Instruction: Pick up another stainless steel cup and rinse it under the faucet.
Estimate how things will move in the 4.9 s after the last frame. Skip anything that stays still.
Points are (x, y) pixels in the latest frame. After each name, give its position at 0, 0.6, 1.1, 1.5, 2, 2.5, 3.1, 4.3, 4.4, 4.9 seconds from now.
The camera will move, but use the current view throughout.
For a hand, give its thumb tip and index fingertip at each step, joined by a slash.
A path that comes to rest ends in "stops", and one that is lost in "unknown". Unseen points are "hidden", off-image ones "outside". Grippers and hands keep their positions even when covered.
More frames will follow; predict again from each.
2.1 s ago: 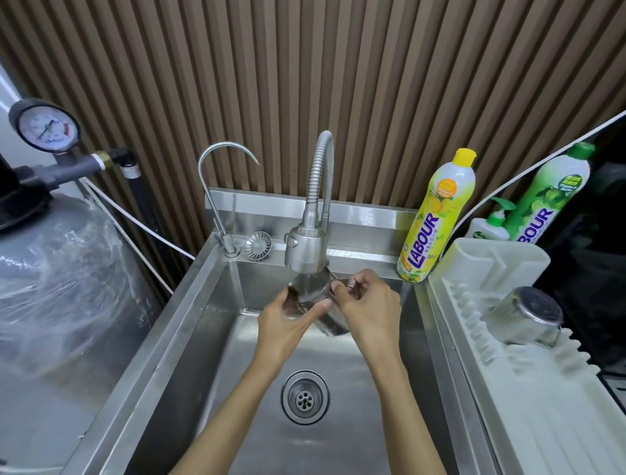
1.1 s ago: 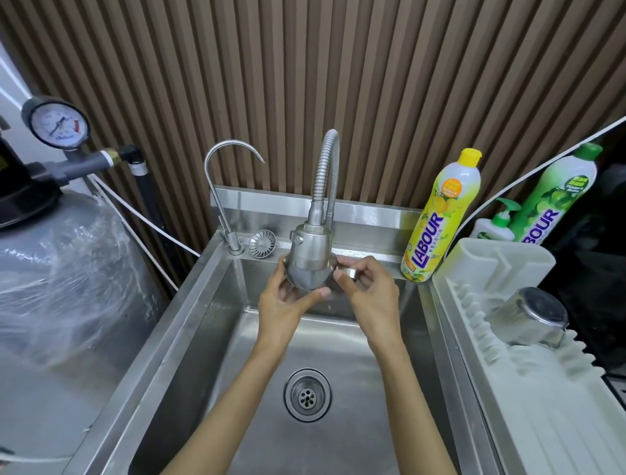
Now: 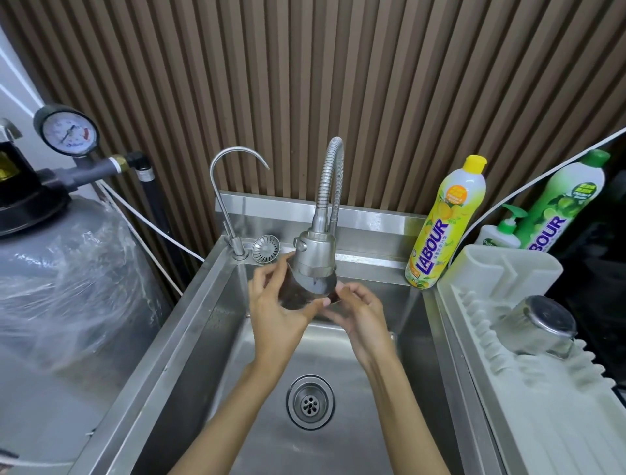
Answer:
stainless steel cup with handle: (306, 287) (310, 281) (324, 311) (311, 285) (332, 302) (301, 306) (321, 289) (312, 295) (312, 295) (319, 281)
left hand: (334, 298)/(295, 249) (331, 293)/(294, 248) (337, 302)/(315, 291) (332, 295)/(298, 245) (335, 308)/(320, 289) (329, 296)/(290, 263) (335, 316)/(323, 307) (331, 314)/(300, 270) (333, 313)/(300, 267) (338, 301)/(312, 259)
right hand: (332, 284)/(337, 294) (337, 278)/(342, 281) (340, 283)/(353, 295) (333, 287)/(340, 295) (346, 278)/(359, 290) (329, 291)/(334, 303) (331, 282)/(329, 277) (338, 299)/(350, 308) (338, 298)/(346, 311) (345, 277)/(355, 287)

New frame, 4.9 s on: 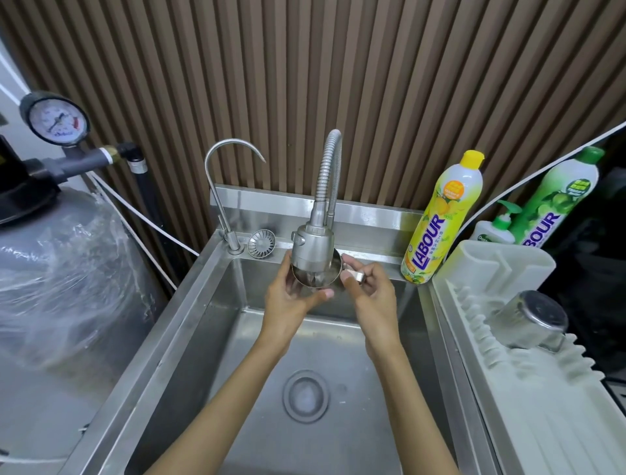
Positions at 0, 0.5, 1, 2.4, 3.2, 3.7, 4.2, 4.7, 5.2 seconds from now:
stainless steel cup with handle: (316, 275) (319, 302) (304, 283) (308, 274) (313, 274) (325, 292) (305, 302) (314, 275) (335, 293)
left hand: (335, 296)/(310, 254) (340, 293)/(309, 269) (329, 295)/(290, 242) (329, 298)/(305, 244) (339, 290)/(300, 239) (345, 305)/(322, 282) (336, 291)/(300, 263) (335, 292)/(304, 249) (345, 309)/(331, 288)
right hand: (342, 271)/(353, 282) (345, 273)/(354, 289) (329, 285)/(334, 296) (330, 285)/(342, 294) (339, 276)/(344, 285) (345, 276)/(353, 282) (335, 281)/(336, 298) (338, 277)/(342, 283) (348, 276)/(354, 277)

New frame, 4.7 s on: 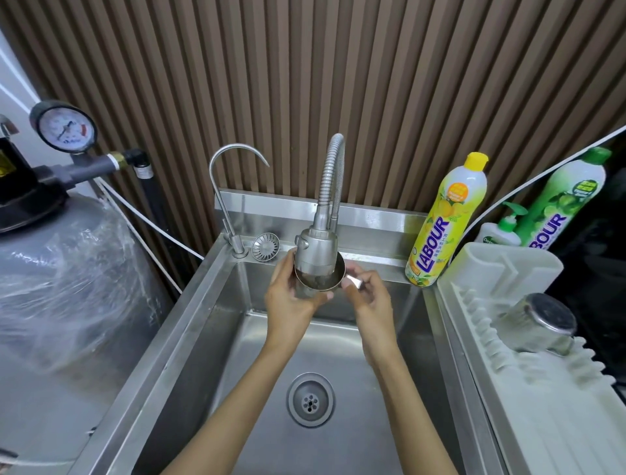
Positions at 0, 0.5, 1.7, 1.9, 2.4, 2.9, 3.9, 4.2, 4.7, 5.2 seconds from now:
stainless steel cup with handle: (318, 278) (339, 296) (309, 288) (315, 314) (317, 274) (324, 288) (320, 275) (305, 286) (321, 278) (314, 312)
left hand: (339, 296)/(308, 252) (349, 313)/(335, 291) (335, 300)/(296, 248) (338, 300)/(309, 284) (336, 293)/(300, 241) (341, 308)/(323, 281) (338, 296)/(312, 247) (338, 293)/(298, 244) (339, 303)/(312, 263) (341, 300)/(309, 279)
right hand: (342, 280)/(346, 286) (352, 279)/(358, 281) (333, 292)/(334, 301) (342, 287)/(346, 298) (340, 274)/(352, 280) (346, 278)/(350, 279) (349, 271)/(351, 259) (334, 284)/(335, 295) (348, 278)/(349, 275) (341, 283)/(348, 298)

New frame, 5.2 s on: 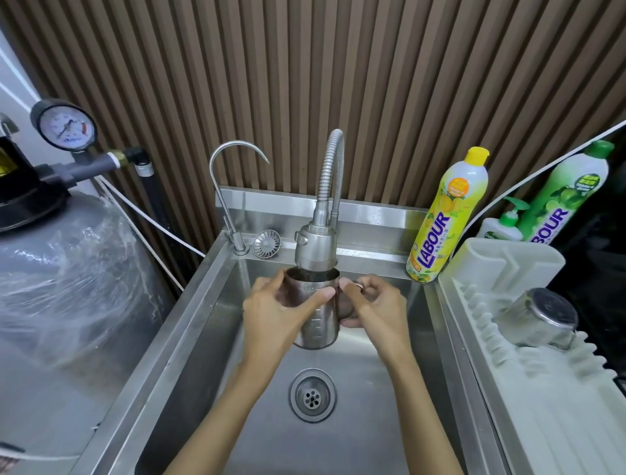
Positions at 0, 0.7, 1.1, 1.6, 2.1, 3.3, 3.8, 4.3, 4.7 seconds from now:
stainless steel cup with handle: (314, 308) (309, 277) (322, 291) (340, 273) (320, 292) (319, 300) (322, 297) (317, 300) (318, 292)
left hand: (341, 296)/(310, 275) (333, 289)/(297, 240) (335, 311)/(325, 294) (325, 309)/(331, 310) (344, 312)/(321, 286) (277, 275)/(295, 266) (275, 275)/(288, 261) (279, 271)/(292, 261) (337, 302)/(313, 262)
right hand: (341, 279)/(348, 294) (336, 280)/(339, 290) (340, 283)/(342, 281) (337, 297)/(325, 284) (344, 296)/(358, 300) (347, 292)/(357, 302) (347, 290)/(358, 300) (342, 292)/(353, 299) (342, 287)/(355, 298)

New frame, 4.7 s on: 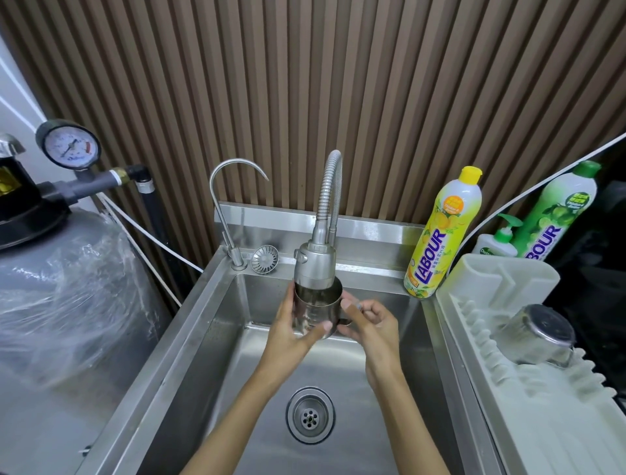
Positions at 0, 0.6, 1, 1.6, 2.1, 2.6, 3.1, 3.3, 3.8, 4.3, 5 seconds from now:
stainless steel cup with handle: (317, 309) (326, 326) (318, 300) (324, 294) (327, 323) (314, 298) (333, 306) (320, 290) (329, 316) (306, 314) (306, 297)
left hand: (336, 319)/(311, 279) (340, 334)/(317, 315) (338, 323)/(309, 280) (341, 321)/(321, 284) (336, 326)/(321, 308) (328, 314)/(306, 272) (343, 321)/(327, 300) (337, 310)/(311, 266) (336, 325)/(326, 305) (333, 303)/(292, 275) (330, 302)/(287, 254)
right hand: (341, 304)/(353, 315) (344, 308)/(355, 317) (341, 307)/(345, 314) (351, 296)/(362, 304) (343, 302)/(353, 310) (334, 303)/(338, 312) (349, 288)/(357, 294) (342, 298)/(354, 305) (343, 298)/(352, 308) (331, 296)/(333, 308) (327, 299)/(329, 310)

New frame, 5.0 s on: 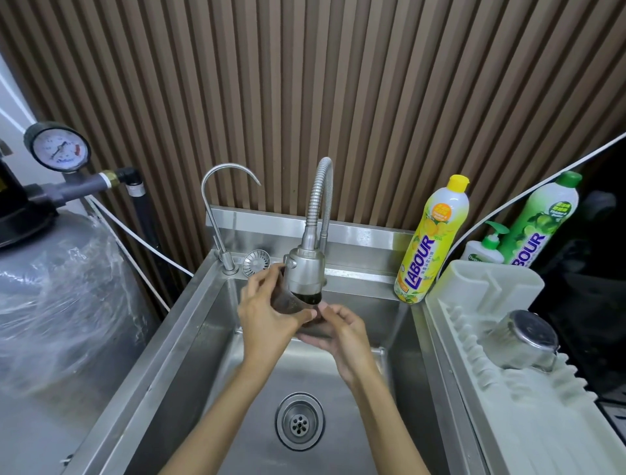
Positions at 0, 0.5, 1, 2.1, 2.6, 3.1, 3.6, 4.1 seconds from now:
stainless steel cup with handle: (295, 303) (311, 294) (313, 325) (304, 290) (320, 323) (298, 318) (308, 294) (317, 327)
left hand: (320, 308)/(278, 259) (331, 312)/(297, 278) (329, 318)/(306, 304) (326, 308)/(291, 261) (327, 324)/(314, 305) (327, 308)/(281, 272) (331, 311)/(298, 274) (328, 316)/(313, 305)
right hand: (317, 304)/(319, 315) (337, 290)/(342, 294) (333, 296)/(344, 311) (327, 293)/(337, 300) (332, 296)/(348, 309) (326, 296)/(327, 310) (333, 293)/(342, 297) (330, 296)/(344, 308)

